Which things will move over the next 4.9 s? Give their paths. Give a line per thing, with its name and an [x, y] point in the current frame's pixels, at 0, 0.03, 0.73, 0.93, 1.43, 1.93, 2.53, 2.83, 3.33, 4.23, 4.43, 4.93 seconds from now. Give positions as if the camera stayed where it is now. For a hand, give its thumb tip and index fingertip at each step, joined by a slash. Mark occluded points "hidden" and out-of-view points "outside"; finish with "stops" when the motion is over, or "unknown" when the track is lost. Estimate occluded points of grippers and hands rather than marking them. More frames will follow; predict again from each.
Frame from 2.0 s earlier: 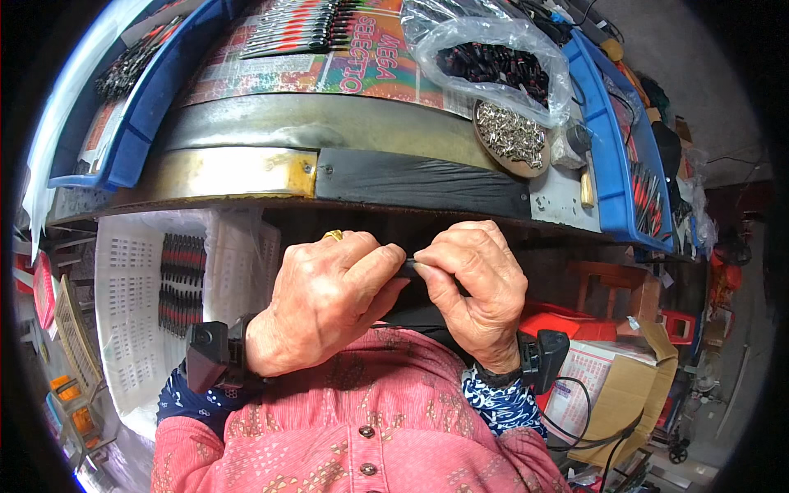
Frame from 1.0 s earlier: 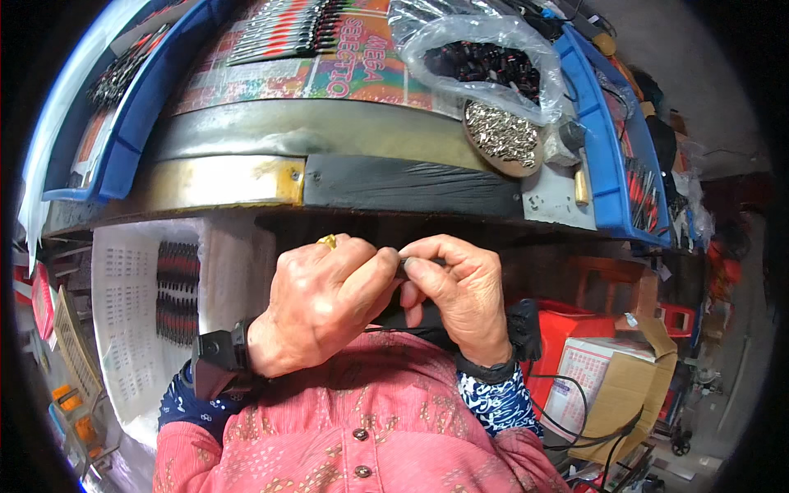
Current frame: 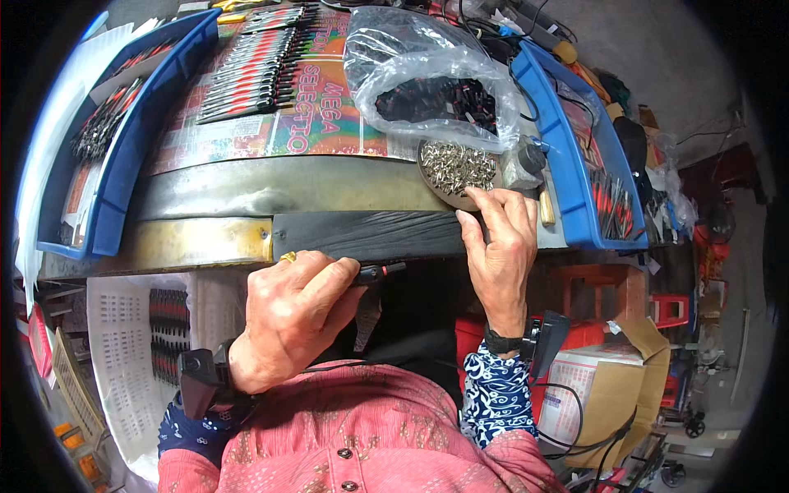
black and red drawing compass with black cap: [366, 274] [365, 272] [363, 285] [365, 294] [372, 308] [371, 307] [372, 299] [371, 302] [369, 305] [372, 310] stops
small silver screw: hidden hidden [457, 211] [410, 283] hidden hidden hidden hidden hidden hidden hidden hidden
left hand: [351, 292]/[354, 268] [350, 291]/[352, 267] [352, 304]/[347, 285] [356, 310]/[351, 291] [360, 325]/[358, 300] [357, 325]/[357, 300] [360, 318]/[350, 305] [358, 322]/[350, 309] [357, 321]/[359, 299] [360, 325]/[362, 306] [360, 327]/[360, 309] [362, 329]/[351, 320]
right hand: [464, 217]/[473, 194] [464, 215]/[473, 191] [463, 214]/[467, 212] [413, 279]/[421, 273] unknown

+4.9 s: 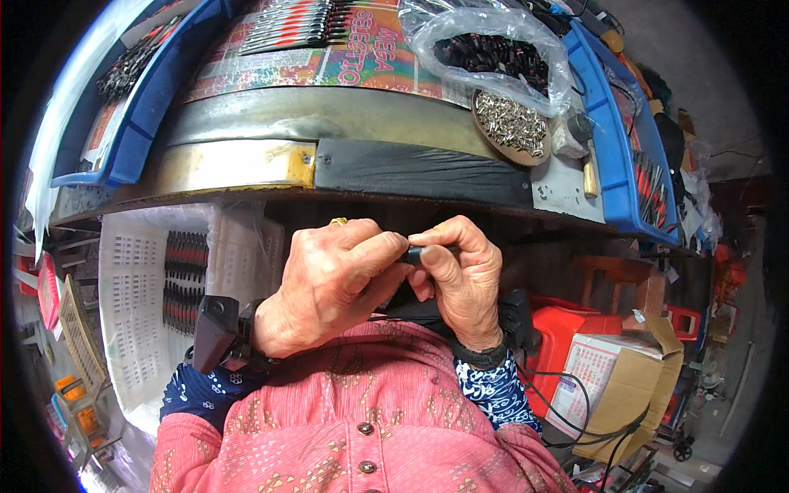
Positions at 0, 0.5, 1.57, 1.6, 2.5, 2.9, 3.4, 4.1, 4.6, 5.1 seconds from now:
black and red drawing compass with black cap: [411, 255] [413, 259] [418, 220] [418, 217] [303, 12] outside hidden hidden hidden hidden
left hand: [400, 271]/[391, 258] [402, 274]/[398, 260] [402, 240]/[415, 211] [401, 237]/[414, 209] [286, 22]/[293, 8] outside outside outside outside outside
right hand: [421, 248]/[416, 243] [418, 252]/[420, 246] [424, 211]/[424, 211] [424, 208]/[425, 209] [374, 101]/[372, 104] [343, 139]/[347, 131] [338, 161]/[345, 147] [335, 167]/[342, 152] [340, 162]/[345, 151] [355, 144]/[355, 142]

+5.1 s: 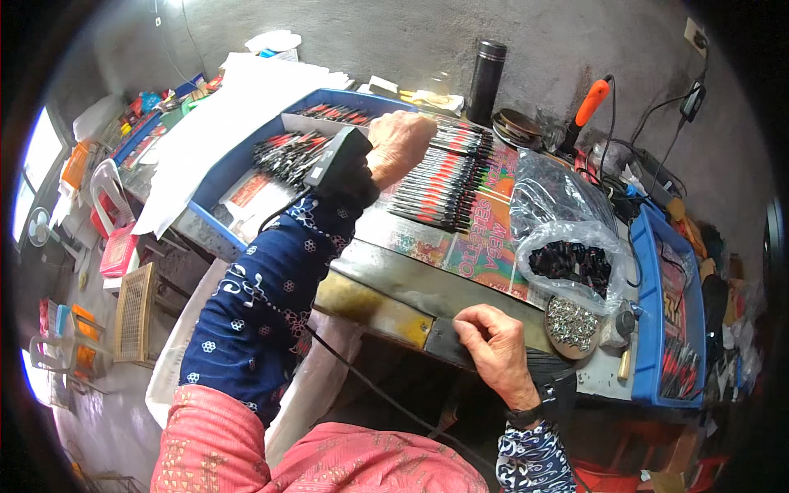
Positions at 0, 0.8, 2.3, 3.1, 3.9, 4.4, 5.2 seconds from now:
grey and red compass leg with clamp tip: hidden hidden [375, 165] [400, 224] [425, 244] [474, 328] [492, 399]
grey and red pointed compass leg: hidden hidden hidden [693, 388] [699, 382] [699, 353] [504, 405]
left hand: [428, 137]/[423, 138] [311, 127]/[307, 130] [367, 180]/[375, 177] [404, 221]/[402, 224] [424, 252]/[423, 246] [472, 328]/[481, 326] [497, 397]/[502, 390]
right hand: [459, 324]/[460, 321] [641, 243]/[635, 251] [701, 353]/[700, 355] [707, 380]/[705, 382] [698, 385]/[696, 391] [702, 343]/[692, 355] [496, 407]/[510, 365]

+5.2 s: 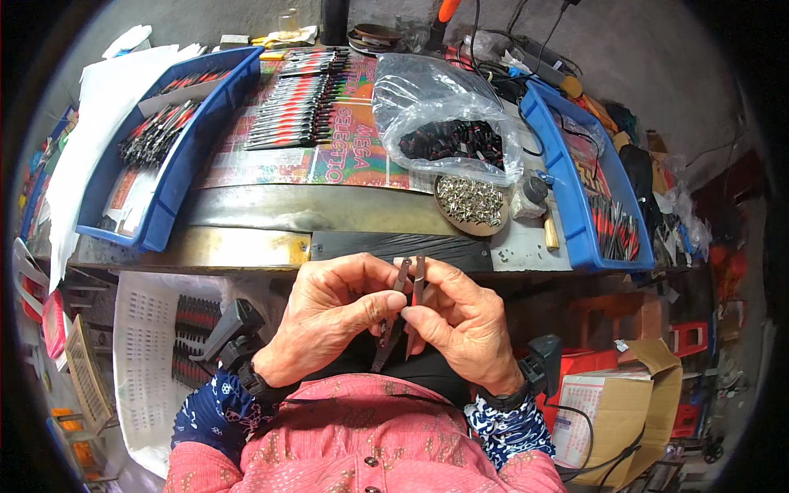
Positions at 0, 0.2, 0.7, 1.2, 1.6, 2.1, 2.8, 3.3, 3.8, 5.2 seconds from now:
grey and red compass leg with clamp tip: [394, 302] [401, 300] [401, 297] [400, 296] [404, 281] [407, 259] [407, 261] [406, 260] [409, 259] [476, 212]
grey and red pointed compass leg: [415, 306] [411, 305] [410, 303] [409, 303] [411, 288] [413, 265] [413, 266] [412, 265] [415, 264] [493, 244]
left hand: [398, 298]/[404, 288] [404, 296]/[408, 290] [402, 295]/[407, 289] [402, 289]/[407, 288] [407, 269]/[411, 267] [413, 238]/[421, 236] stops
right hand: [406, 310]/[404, 258] [403, 312]/[403, 257] [401, 310]/[403, 255] [400, 311]/[401, 256] [402, 289]/[402, 237] [405, 258]/[400, 218] [406, 256]/[401, 223] [404, 252]/[398, 227] [408, 251]/[401, 226] [509, 242]/[507, 213]

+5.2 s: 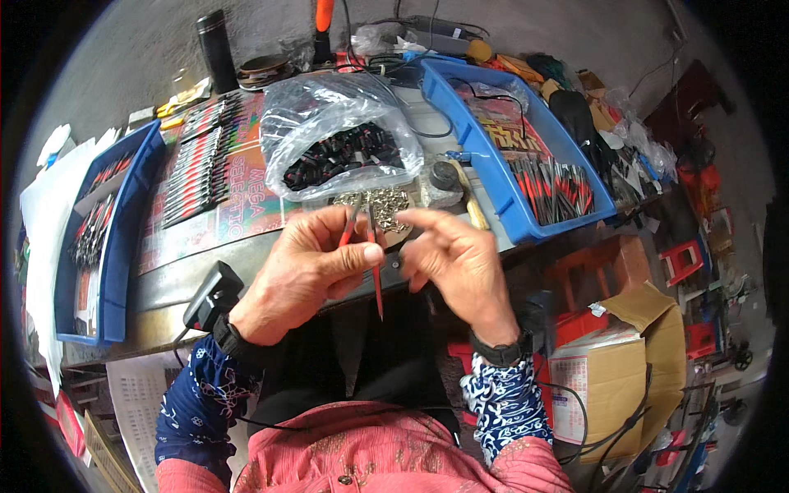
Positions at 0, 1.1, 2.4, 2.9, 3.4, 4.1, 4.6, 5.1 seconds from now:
grey and red compass leg with clamp tip: [348, 234] [452, 119] [448, 123] [447, 138] [450, 145] [454, 140] [453, 141] [444, 131]
grey and red pointed compass leg: [376, 261] [463, 117] [459, 120] [455, 139] [459, 144] [463, 143] [462, 142] [455, 130]
small hammer with wooden handle: [470, 195] [461, 183] [462, 183] [471, 183] [542, 130] [526, 123] [575, 103] [528, 134]
left hand: [382, 247]/[373, 250] [471, 132]/[461, 131] [466, 134]/[458, 133] [459, 152]/[454, 147] [459, 155]/[452, 151] [458, 151]/[452, 151] [458, 152]/[452, 151] [455, 140]/[449, 140]
right hand: [404, 249]/[400, 217] [457, 216]/[470, 193] [461, 215]/[471, 193] [474, 200]/[477, 188] [549, 167]/[550, 158] [548, 150]/[544, 135] [589, 156]/[591, 137] [538, 166]/[536, 159]

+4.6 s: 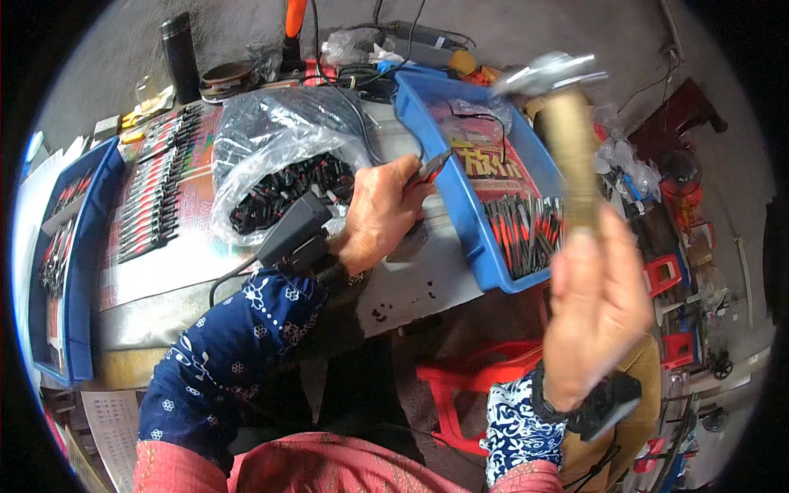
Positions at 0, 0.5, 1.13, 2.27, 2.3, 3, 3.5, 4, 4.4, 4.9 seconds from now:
grey and red compass leg with clamp tip: [420, 174] [410, 164] [296, 180] [263, 340] [262, 338] [256, 395] [257, 396] [260, 393] [260, 388] [245, 364]
grey and red pointed compass leg: [430, 176] [423, 163] [325, 185] [299, 349] [299, 349] [285, 387] [274, 400] [276, 398] [277, 393] [252, 373]
small hammer with wooden handle: [574, 160] [508, 182] [430, 214] [426, 246] stops
left hand: [425, 187]/[419, 186] [422, 175]/[415, 174] [334, 196]/[334, 185] [267, 352]/[282, 341] [262, 351]/[277, 343] [257, 386]/[260, 378] [257, 394]/[263, 390] [259, 390]/[265, 389] [259, 386]/[263, 386] [234, 359]/[244, 356]
right hand: [581, 228]/[586, 198] [515, 219]/[514, 206] [433, 241]/[445, 219] [290, 371]/[286, 320] [290, 372]/[288, 322] [274, 396]/[268, 342] [267, 406]/[256, 350] [267, 403]/[257, 346] [269, 399]/[258, 341] [245, 379]/[238, 310]

